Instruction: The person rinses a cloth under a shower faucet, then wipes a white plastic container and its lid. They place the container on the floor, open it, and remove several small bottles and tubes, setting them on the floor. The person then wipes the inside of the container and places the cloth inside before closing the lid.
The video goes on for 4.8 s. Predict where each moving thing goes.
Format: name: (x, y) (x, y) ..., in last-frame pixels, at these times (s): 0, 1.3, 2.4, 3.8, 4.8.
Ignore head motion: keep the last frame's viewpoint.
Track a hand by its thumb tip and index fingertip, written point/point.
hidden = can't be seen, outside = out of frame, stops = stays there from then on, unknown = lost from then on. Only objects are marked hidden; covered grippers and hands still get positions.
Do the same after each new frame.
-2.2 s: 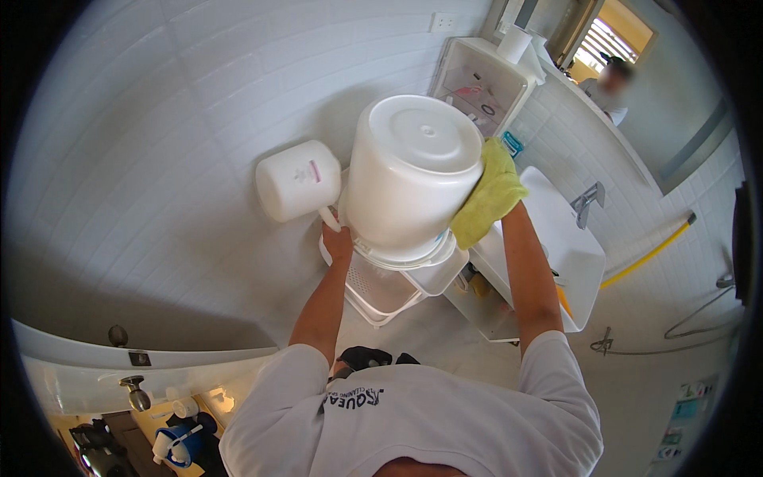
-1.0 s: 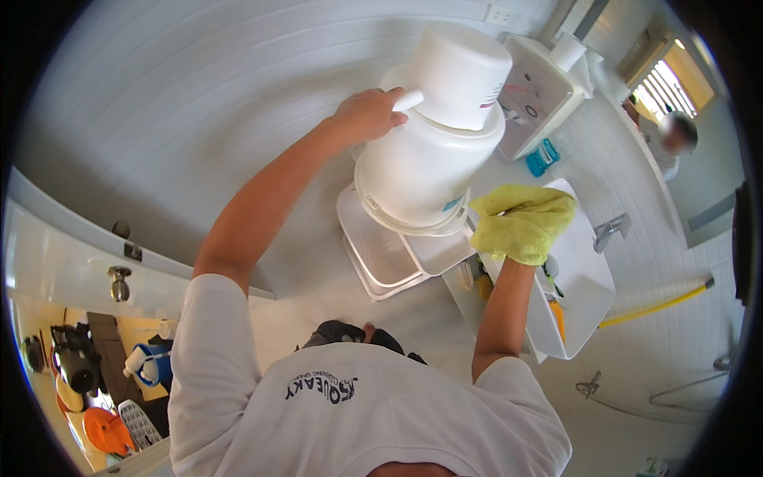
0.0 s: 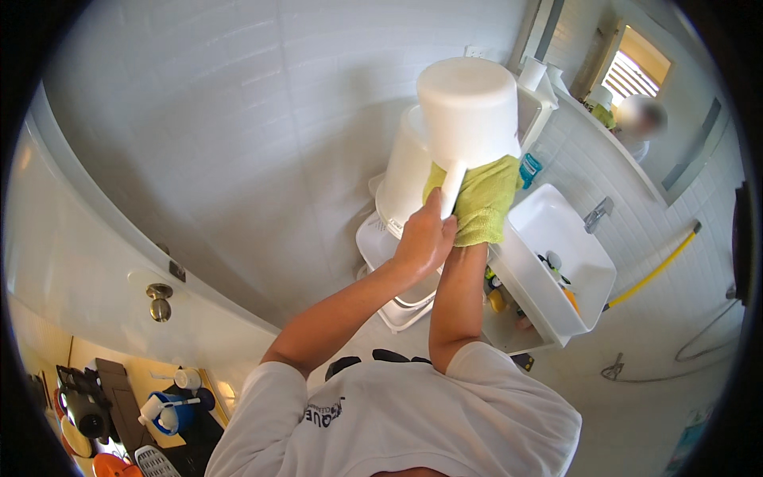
yellow-green cloth: (479, 198) (549, 265) (258, 336) (123, 368) (104, 397)
left hand: (450, 218)/(435, 191) (480, 173)/(459, 137) (257, 466)/(245, 465) outside/(207, 475) outside
right hand: (470, 168)/(473, 171) (554, 239)/(552, 242) (240, 331)/(236, 321) (121, 375)/(116, 363) (105, 405)/(102, 397)

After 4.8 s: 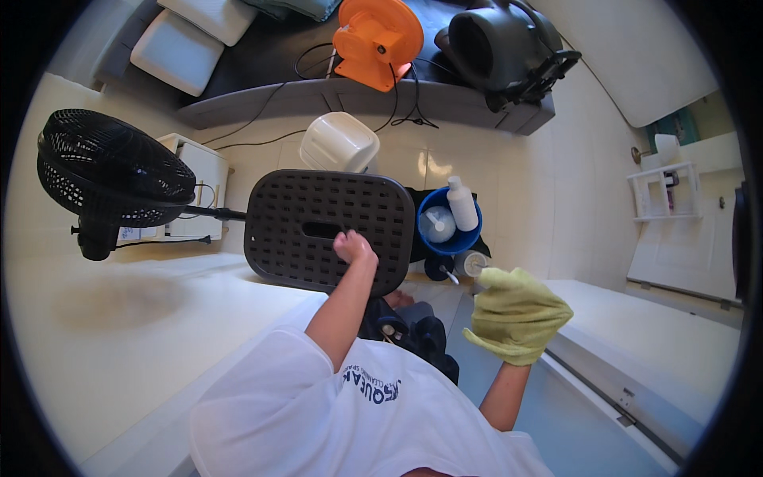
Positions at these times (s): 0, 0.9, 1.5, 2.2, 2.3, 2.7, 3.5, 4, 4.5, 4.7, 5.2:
yellow-green cloth: (516, 315) (399, 158) (400, 155) (536, 301) (536, 346) (465, 455) outside (226, 469) (228, 462) (245, 460) (228, 430)
white plastic bin body: (346, 153) (337, 174) (343, 154) (477, 216) (491, 252) (475, 380) (358, 467) (302, 464) (272, 468) (268, 473) (271, 456)
white swing-top bin lid: (337, 143) (335, 164) (342, 145) (484, 204) (499, 241) (483, 376) (360, 467) (302, 462) (262, 454) (253, 453) (247, 441)
left hand: (349, 233)/(346, 237) (295, 168)/(300, 176) (298, 140)/(310, 140) (436, 125)/(449, 133) (469, 159)/(477, 167) (512, 329)/(506, 335) outside outside outside/(275, 475) (259, 476)/(261, 471) (251, 459)/(256, 454)
right hand: (506, 299)/(521, 284) (390, 162)/(393, 155) (395, 133)/(385, 136) (521, 269)/(541, 260) (526, 316)/(547, 309) (475, 429)/(494, 427) outside (227, 472)/(226, 471) (229, 463)/(229, 463) (239, 460)/(240, 459) (234, 434)/(233, 432)

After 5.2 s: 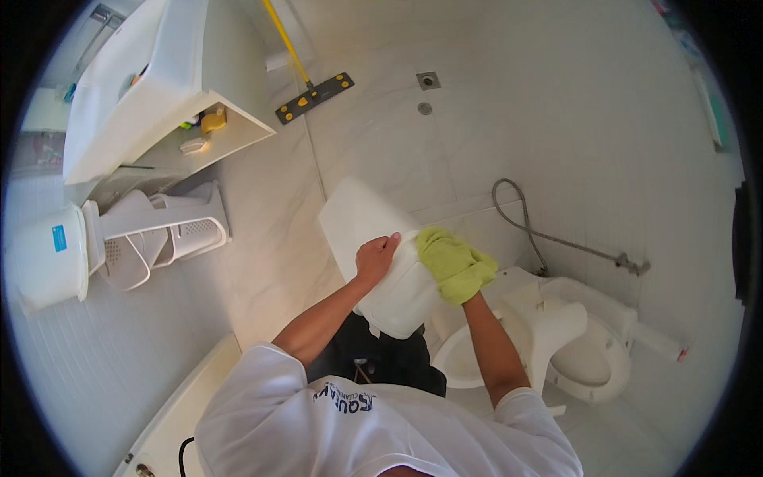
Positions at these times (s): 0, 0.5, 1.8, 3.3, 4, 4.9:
yellow-green cloth: (455, 264) (465, 248) (454, 243) (426, 202) hidden hidden
white plastic bin body: (358, 221) (384, 211) (388, 225) (384, 178) (365, 178) (382, 151)
white swing-top bin lid: (405, 286) (413, 258) (420, 271) (383, 170) (369, 189) (390, 159)
left hand: (394, 235)/(384, 255) (399, 213)/(398, 226) (412, 227)/(406, 242) (336, 189)/(342, 186) (347, 187)/(347, 191) (370, 163)/(375, 175)
right hand: (443, 261)/(446, 252) (454, 247)/(457, 238) (437, 229)/(442, 226) (430, 182)/(429, 175) unknown

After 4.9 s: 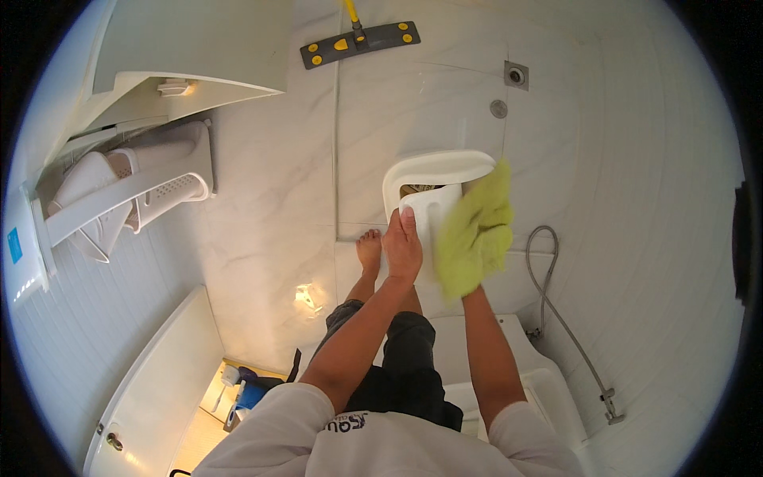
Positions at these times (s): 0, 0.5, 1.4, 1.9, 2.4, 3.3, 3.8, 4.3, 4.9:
yellow-green cloth: hidden (486, 249) (499, 327) (405, 280) (494, 234) (442, 189) (460, 182) (478, 162) (456, 161)
white plastic bin body: (432, 191) (412, 200) (419, 213) (451, 226) (452, 167) (429, 151) (430, 147) (433, 146) (428, 170)
white swing-top bin lid: (439, 209) (438, 211) (442, 219) (459, 221) (457, 155) (449, 146) (448, 144) (450, 142) (436, 164)
left hand: (408, 209)/(409, 217) (440, 219)/(437, 212) (486, 229)/(482, 205) (433, 182)/(445, 154) (430, 211)/(405, 189) (458, 158)/(460, 97) (453, 155)/(459, 95) (451, 157)/(458, 98) (428, 209)/(444, 163)

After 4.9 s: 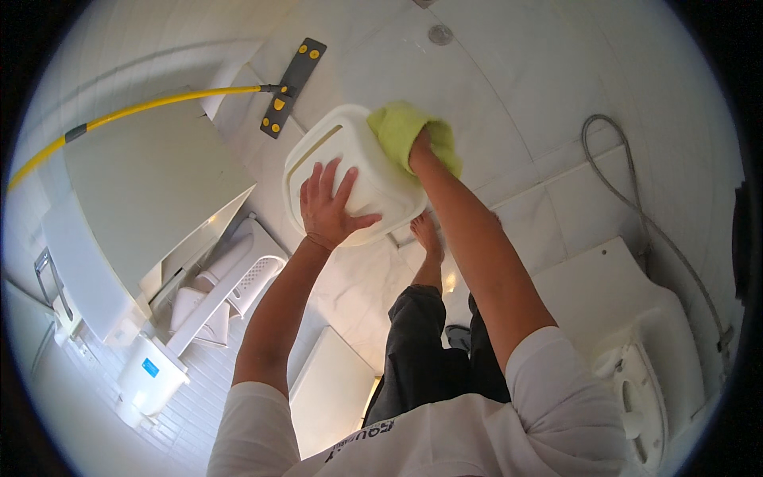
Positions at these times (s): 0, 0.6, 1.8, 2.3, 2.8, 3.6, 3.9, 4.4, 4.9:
yellow-green cloth: (408, 134) (374, 90) (326, 144) (317, 158) (468, 64) (469, 72) (624, 172) (591, 141) (561, 229)
white plastic bin body: (364, 176) (361, 164) (373, 164) (369, 171) (357, 168) stops
white swing-top bin lid: (352, 175) (343, 171) (358, 173) (357, 175) (373, 162) (381, 166) (404, 123) (456, 153) (506, 99)
left hand: (379, 215)/(355, 170) (392, 211)/(372, 162) (409, 210)/(390, 161) (406, 200)/(380, 145) (344, 208)/(344, 205) (361, 214)/(394, 194) (390, 138)/(422, 137) (513, 164)/(519, 167) (463, 118)/(495, 152)
right hand: (384, 125)/(383, 118) (361, 93)/(361, 90) (330, 163)/(335, 158) (304, 156)/(314, 148) (452, 90)/(447, 80) (540, 107)/(540, 87) (607, 187)/(624, 139) (559, 128)/(569, 118) (551, 200)/(544, 187)

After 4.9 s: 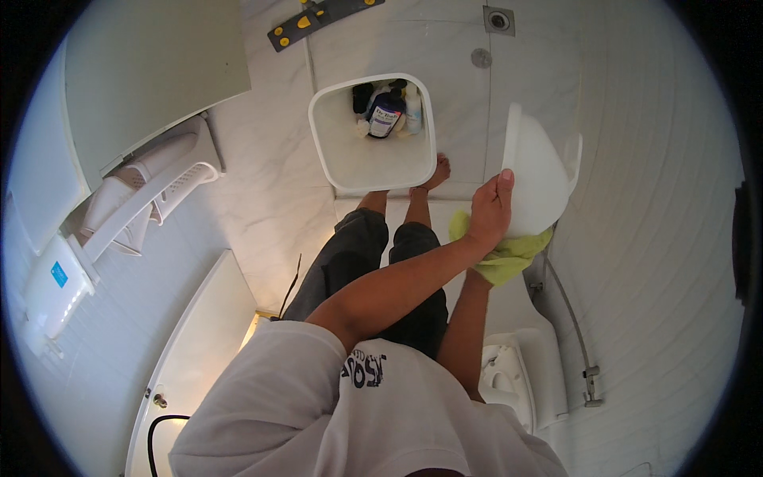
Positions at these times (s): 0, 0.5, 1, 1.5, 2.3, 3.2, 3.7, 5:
yellow-green cloth: (507, 253) (556, 254) (532, 239) (543, 227) (590, 222) (511, 232) (523, 239) (510, 172)
white swing-top bin lid: (536, 176) (543, 205) (534, 168) (525, 171) (487, 264) (474, 294) (481, 212) (254, 197)
left hand: (508, 171)/(506, 195) (515, 197)/(517, 221) (515, 170)/(513, 176) (498, 167)/(502, 168) (465, 240)/(472, 232) (470, 288)/(467, 265) (388, 222)/(379, 205) (276, 219)/(275, 208)
right hand: (512, 234)/(506, 220) (562, 218)/(550, 204) (543, 213)/(528, 197) (554, 218)/(541, 201) (579, 209)/(569, 199) (529, 264)/(530, 248) (529, 235)/(527, 226) (506, 169)/(509, 155)

